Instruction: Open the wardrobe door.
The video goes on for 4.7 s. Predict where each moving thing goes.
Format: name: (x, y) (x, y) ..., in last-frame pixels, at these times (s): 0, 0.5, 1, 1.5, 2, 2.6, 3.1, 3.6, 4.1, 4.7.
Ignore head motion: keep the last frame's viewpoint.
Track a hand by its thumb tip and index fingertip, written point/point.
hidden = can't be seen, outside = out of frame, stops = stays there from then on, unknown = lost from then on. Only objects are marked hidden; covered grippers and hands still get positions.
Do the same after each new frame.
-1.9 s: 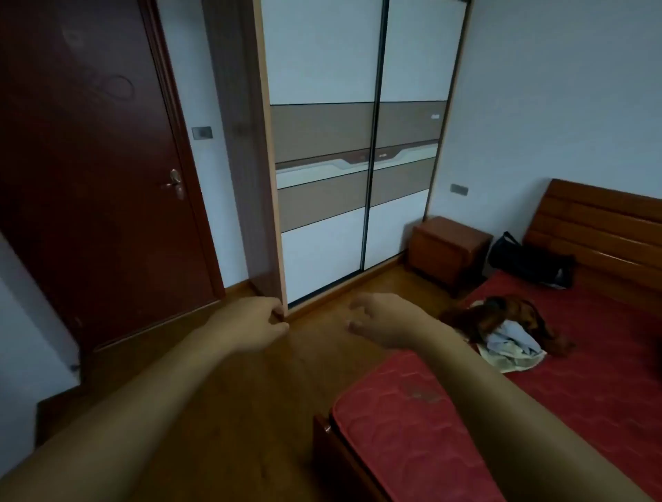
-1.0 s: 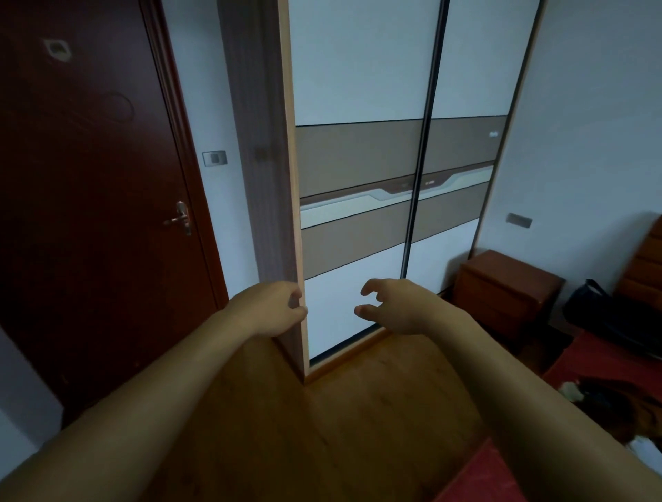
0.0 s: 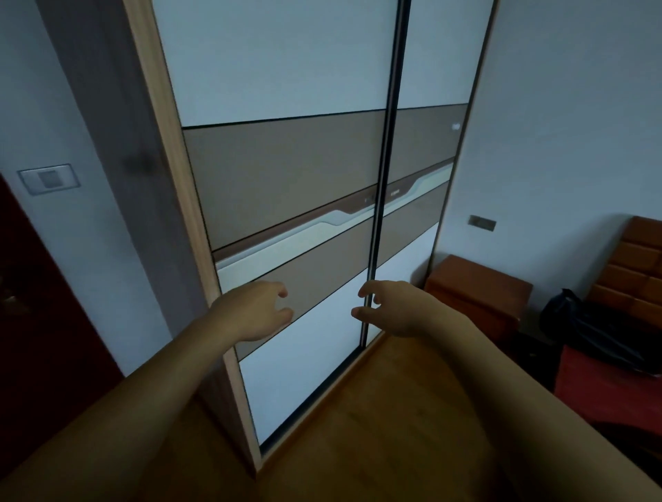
white and brown sliding wardrobe door: (295, 176) (295, 176) (295, 176) (295, 176) (300, 162) (319, 160) (338, 154) (373, 149) stops
left hand: (293, 309)/(286, 288) (322, 240)/(314, 231) (309, 218)/(301, 215) (266, 220)/(253, 216) (246, 222)/(198, 212) (261, 213)/(221, 211) (303, 202)/(287, 198) (347, 189)/(331, 180) (377, 182)/(361, 171) (373, 189)/(364, 182)
right hand: (352, 309)/(360, 292) (357, 239)/(362, 233) (328, 209)/(332, 205) (290, 206)/(285, 198) (289, 221)/(265, 199) (300, 215)/(279, 189) (319, 196)/(310, 185) (361, 191)/(359, 188) (397, 186)/(396, 186) (393, 182)/(392, 182)

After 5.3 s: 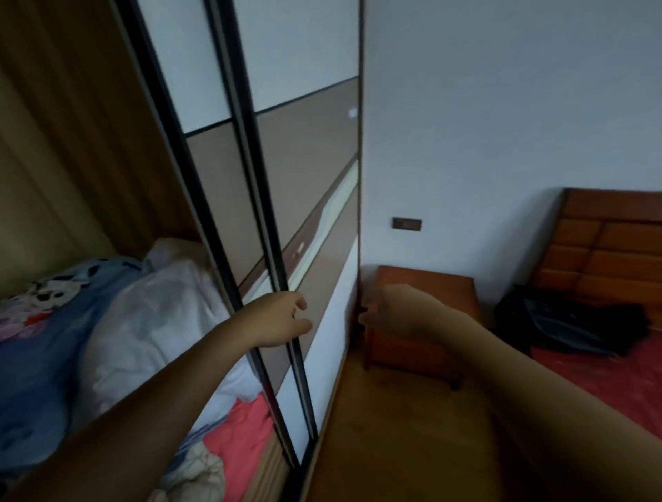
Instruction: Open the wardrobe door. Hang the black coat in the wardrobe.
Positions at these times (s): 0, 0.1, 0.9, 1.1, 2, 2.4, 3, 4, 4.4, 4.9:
left hand: (313, 322)/(304, 304) (343, 328)/(335, 309) outside outside unknown
right hand: (358, 316)/(363, 309) (388, 327)/(396, 324) outside outside unknown

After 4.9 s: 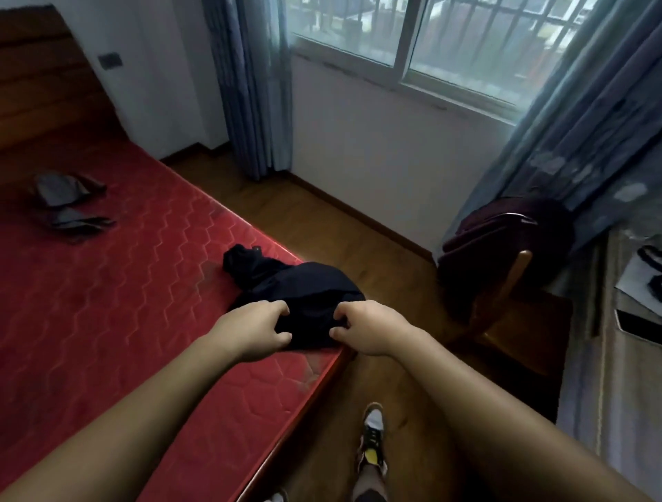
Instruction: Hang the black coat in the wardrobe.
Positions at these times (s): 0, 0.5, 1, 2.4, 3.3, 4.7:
black coat: (300, 293) (300, 293) (300, 293) (250, 241) (196, 199) (72, 359)
left hand: (291, 332)/(288, 308) (295, 277)/(285, 267) (267, 310)/(260, 299) (233, 179)/(229, 173) (119, 91)/(91, 89) outside
right hand: (329, 327)/(335, 318) (323, 266)/(322, 261) (300, 298)/(294, 281) (245, 191)/(259, 197) (151, 69)/(160, 56) outside

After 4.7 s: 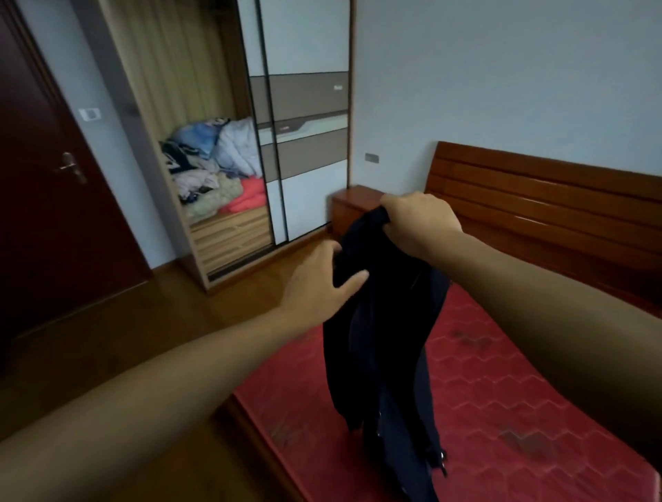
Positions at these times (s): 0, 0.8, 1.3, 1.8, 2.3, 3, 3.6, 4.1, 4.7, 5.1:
black coat: (385, 342) (358, 338) (333, 329) (350, 336) (382, 309) (392, 299) (386, 286) (374, 279) (351, 318) (316, 331)
left hand: (364, 270)/(343, 255) (365, 208)/(367, 215) (399, 205)/(397, 209) (350, 255)/(364, 221) (341, 212)/(353, 197) (317, 203)/(344, 202) (303, 182)/(335, 179) (277, 196)/(297, 197) (243, 205)/(268, 207) (193, 232)/(213, 225)
right hand: (387, 219)/(389, 211) (448, 252)/(451, 259) (389, 280)/(392, 249) (386, 275)/(402, 232) (483, 238)/(435, 200) (530, 241)/(474, 221) (511, 227)/(507, 219) (499, 223)/(481, 194) (480, 225)/(468, 213) (407, 225)/(410, 216)

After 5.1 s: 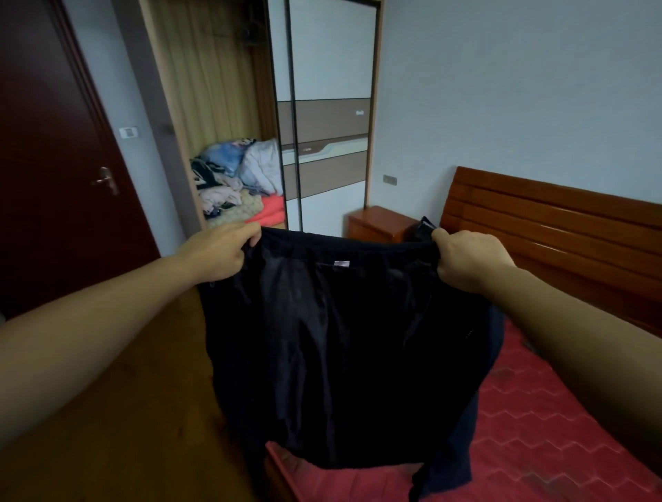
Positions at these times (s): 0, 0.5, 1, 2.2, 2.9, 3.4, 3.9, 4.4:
black coat: (346, 357) (230, 344) (129, 305) (153, 229) (209, 193) (240, 156) (233, 121) (223, 87)
left hand: (231, 253)/(250, 247) (105, 250)/(117, 253) (40, 243)/(37, 251) (122, 194)/(111, 197) (190, 158)/(186, 158) (216, 130)/(212, 131) (211, 96)/(204, 96) (185, 55)/(179, 55)
right hand: (439, 255)/(441, 246) (314, 241)/(312, 233) (201, 226)/(210, 231) (179, 187)/(195, 187) (226, 157)/(237, 157) (249, 127)/(258, 128) (242, 96)/(249, 97) (222, 59)/(228, 58)

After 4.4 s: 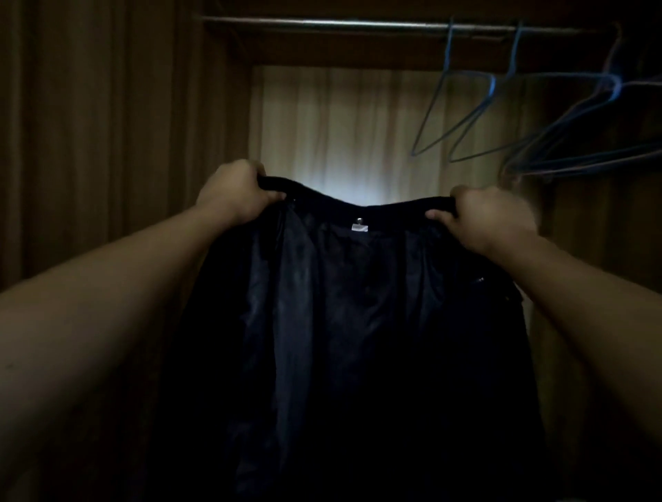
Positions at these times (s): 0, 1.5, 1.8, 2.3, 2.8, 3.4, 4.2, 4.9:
black coat: (352, 362) hidden hidden hidden (366, 466) outside outside outside
blue wire hanger: (452, 101) (452, 101) (452, 101) (448, 76) (333, 296) (283, 454) (327, 431) (343, 426)
left hand: (285, 196)/(265, 195) (357, 221)/(357, 210) (394, 155)/(388, 124) (362, 144)/(365, 129) (329, 267)/(330, 268) (300, 407)/(298, 420) (350, 388)/(346, 402) outside/(307, 499)
right hand: (429, 211)/(459, 209) (425, 192)/(451, 178) (454, 75)/(489, 54) (514, 19)/(486, 27) (451, 254)/(412, 274) (427, 501)/(425, 473) (347, 393)/(359, 384) (344, 389)/(371, 402)

